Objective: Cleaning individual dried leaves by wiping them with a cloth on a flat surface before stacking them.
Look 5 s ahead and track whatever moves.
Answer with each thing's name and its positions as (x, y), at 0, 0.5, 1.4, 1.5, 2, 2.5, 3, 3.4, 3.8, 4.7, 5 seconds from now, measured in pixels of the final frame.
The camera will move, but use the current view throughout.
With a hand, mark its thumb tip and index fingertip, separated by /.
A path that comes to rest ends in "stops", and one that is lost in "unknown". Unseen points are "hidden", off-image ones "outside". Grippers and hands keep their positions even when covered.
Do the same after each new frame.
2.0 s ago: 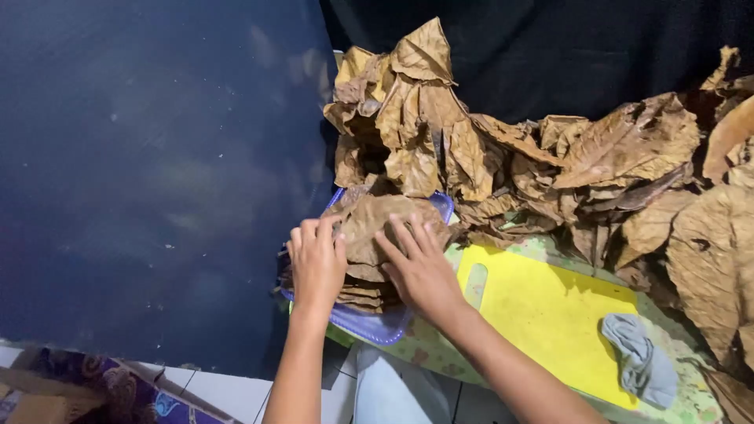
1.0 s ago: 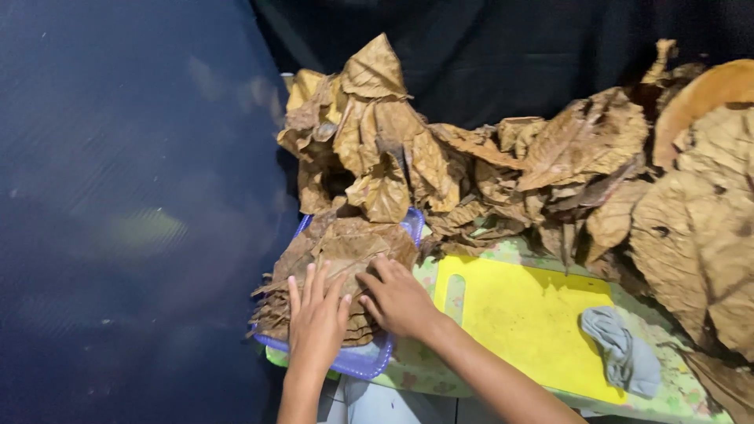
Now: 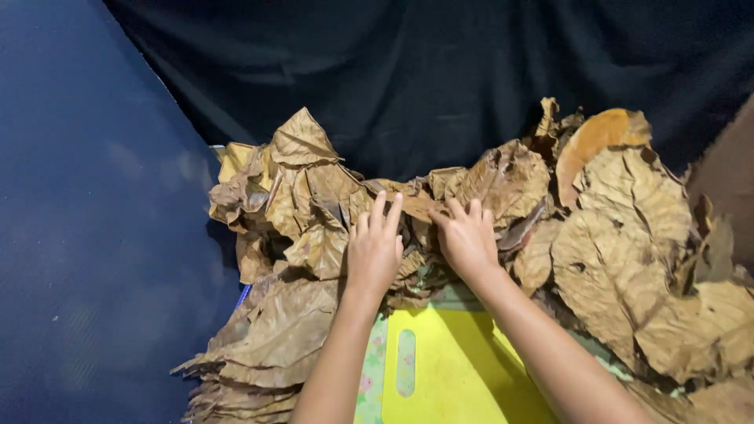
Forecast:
small brown oval leaf: (412, 203) (426, 227) (462, 356) (463, 354) (463, 367) (460, 366) (467, 364) (468, 363) (462, 363) (480, 365) (481, 359)
light blue cloth: (567, 386) (567, 386) (567, 386) (567, 386) (567, 386) (567, 386) (567, 386) (567, 386) (567, 386) (552, 361) (468, 371)
left hand: (397, 238)/(398, 195) (405, 229)/(412, 216) (447, 398)/(453, 369) (446, 394)/(457, 375) (458, 414)/(469, 403) (461, 405)/(449, 373) (463, 409)/(449, 382) (460, 407)/(452, 380) (453, 387)/(446, 366) (449, 400)/(449, 366) (448, 399)/(443, 367)
right hand: (441, 229)/(431, 214) (463, 235)/(445, 219) (495, 390)/(480, 378) (497, 384)/(486, 377) (470, 400)/(459, 369) (468, 404)/(465, 359) (464, 403)/(459, 360) (467, 401)/(465, 356) (458, 398)/(462, 353) (554, 381)/(552, 359) (461, 395)/(449, 365)

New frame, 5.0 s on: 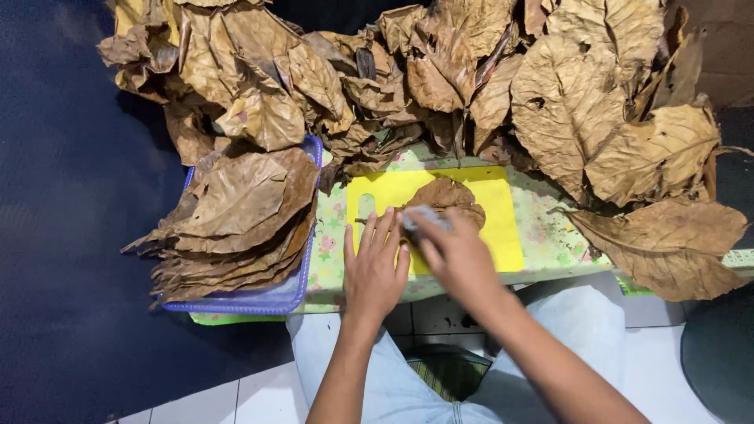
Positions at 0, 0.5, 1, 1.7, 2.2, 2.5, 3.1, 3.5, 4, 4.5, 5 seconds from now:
small brown oval leaf: (439, 210) (433, 216) (440, 210) (439, 208) (431, 208) (435, 212) (446, 217) (433, 226) (433, 225) (434, 224) (439, 222)
light blue cloth: (426, 220) (478, 214) (430, 222) (435, 221) (437, 221) (479, 214) (414, 217) (432, 189) (449, 188) (458, 188) (461, 196)
left hand: (407, 244)/(403, 220) (405, 244)/(404, 215) (408, 244)/(410, 228) (408, 244)/(410, 226) (409, 244)/(413, 226) (407, 244)/(411, 226) (407, 249)/(413, 238) stops
right hand: (420, 241)/(408, 216) (472, 227)/(471, 214) (420, 235)/(417, 220) (425, 236)/(424, 223) (430, 236)/(426, 222) (472, 229)/(471, 216) (415, 230)/(405, 219) (429, 202)/(424, 192) (450, 202)/(444, 191) (456, 200)/(452, 190) (456, 212)/(451, 200)

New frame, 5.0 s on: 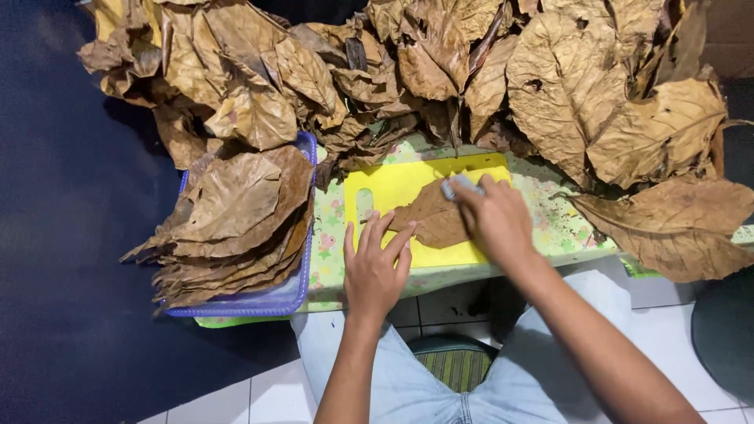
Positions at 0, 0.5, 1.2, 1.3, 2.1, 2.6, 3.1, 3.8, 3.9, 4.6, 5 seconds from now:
light blue cloth: (459, 187) (431, 202) (401, 211) (404, 201) (434, 208) (474, 200) (425, 229) (523, 199) (534, 211) stops
left hand: (405, 244)/(414, 228) (406, 244)/(416, 228) (406, 241)/(402, 231) (405, 240)/(404, 230) (405, 240)/(404, 227) (405, 240)/(403, 227) (406, 240)/(404, 226) (405, 237)/(402, 236) (404, 236)/(402, 237) (401, 225)/(401, 212) (398, 242)/(400, 230)
right hand: (455, 203)/(449, 191) (427, 218)/(417, 204) (407, 225)/(396, 212) (410, 212)/(400, 205) (438, 223)/(432, 212) (476, 214)/(477, 204) (422, 246)/(417, 235) (519, 224)/(510, 189) (495, 251)/(482, 199) (430, 236)/(426, 213) (433, 238)/(428, 204)

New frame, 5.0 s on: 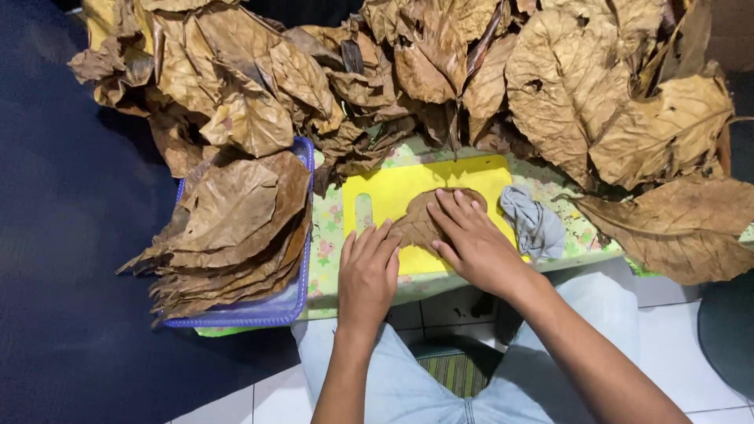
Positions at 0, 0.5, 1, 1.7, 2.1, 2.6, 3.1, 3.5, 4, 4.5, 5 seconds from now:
small brown oval leaf: (434, 219) (444, 226) (446, 214) (443, 212) (443, 211) (436, 216) (441, 231) stops
light blue cloth: (533, 221) (515, 206) (424, 229) (445, 225) (452, 213) (443, 182) (426, 217) (448, 185) (463, 186) (469, 197) (487, 222)
left hand: (398, 250)/(400, 237) (397, 253)/(403, 239) (397, 253)/(406, 237) (395, 255)/(407, 238) (403, 255)/(413, 237) (398, 255)/(409, 239) (430, 251)/(422, 237) (430, 252)/(426, 227) (431, 252)/(422, 222) (428, 251)/(419, 221) (427, 254)/(419, 227)
right hand: (433, 244)/(428, 209) (516, 221)/(507, 198) (424, 246)/(418, 234) (448, 241)/(440, 227) (454, 228)/(442, 214) (449, 192)/(440, 183) (428, 233)/(419, 225) (451, 201)/(438, 190) (462, 200)/(455, 190) (469, 213)/(459, 200) (490, 242)/(483, 226)

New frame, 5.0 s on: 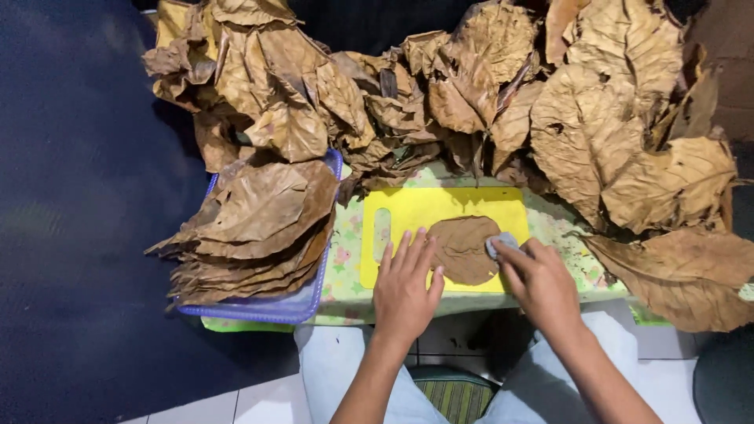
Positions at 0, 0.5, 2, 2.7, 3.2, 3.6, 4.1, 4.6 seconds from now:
small brown oval leaf: (459, 250) (462, 251) (461, 277) (261, 213) (266, 204) stops
light blue cloth: (501, 245) (500, 217) (537, 238) stops
large wrinkled tan leaf: (485, 57) (485, 57) (485, 57) (485, 57) (485, 57) (492, 40) (421, 49) (411, 104)
left hand: (441, 267)/(436, 241) (444, 269)/(437, 237) (433, 301)/(439, 270) (257, 257)/(246, 235) (239, 207)/(230, 182) (480, 142)/(499, 92) (387, 84)/(412, 63) (377, 152)/(396, 127)
right hand: (501, 265)/(495, 249) (495, 230)/(491, 210) (490, 304)/(471, 269) (284, 249)/(279, 216) (403, 196)/(393, 183) (511, 132)/(500, 110) (471, 105)/(469, 56) (470, 137)/(461, 125)

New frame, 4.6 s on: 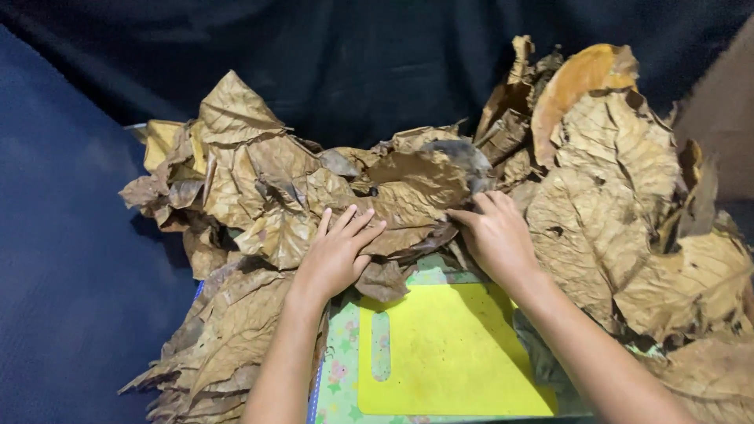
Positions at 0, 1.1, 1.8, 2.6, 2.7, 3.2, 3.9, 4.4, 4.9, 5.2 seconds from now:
dark purplish-brown leaf: hidden (446, 243) (487, 283) (457, 342) stops
large wrinkled tan leaf: (401, 200) (383, 183) stops
left hand: (367, 258)/(386, 230) (408, 272)/(414, 230) (420, 308)/(429, 266) (437, 384)/(439, 366) (438, 390)/(437, 371) (452, 394)/(430, 346) (437, 381)/(443, 359) (450, 394)/(447, 370) (446, 396)/(426, 349) (427, 395)/(432, 356)
right hand: (464, 231)/(453, 219) (494, 247)/(471, 222) (516, 307)/(521, 297) (478, 379)/(466, 361) (475, 388)/(462, 362) (466, 385)/(454, 351) (476, 381)/(460, 361) (462, 392)/(454, 374) (464, 387)/(454, 349) (471, 395)/(457, 356)

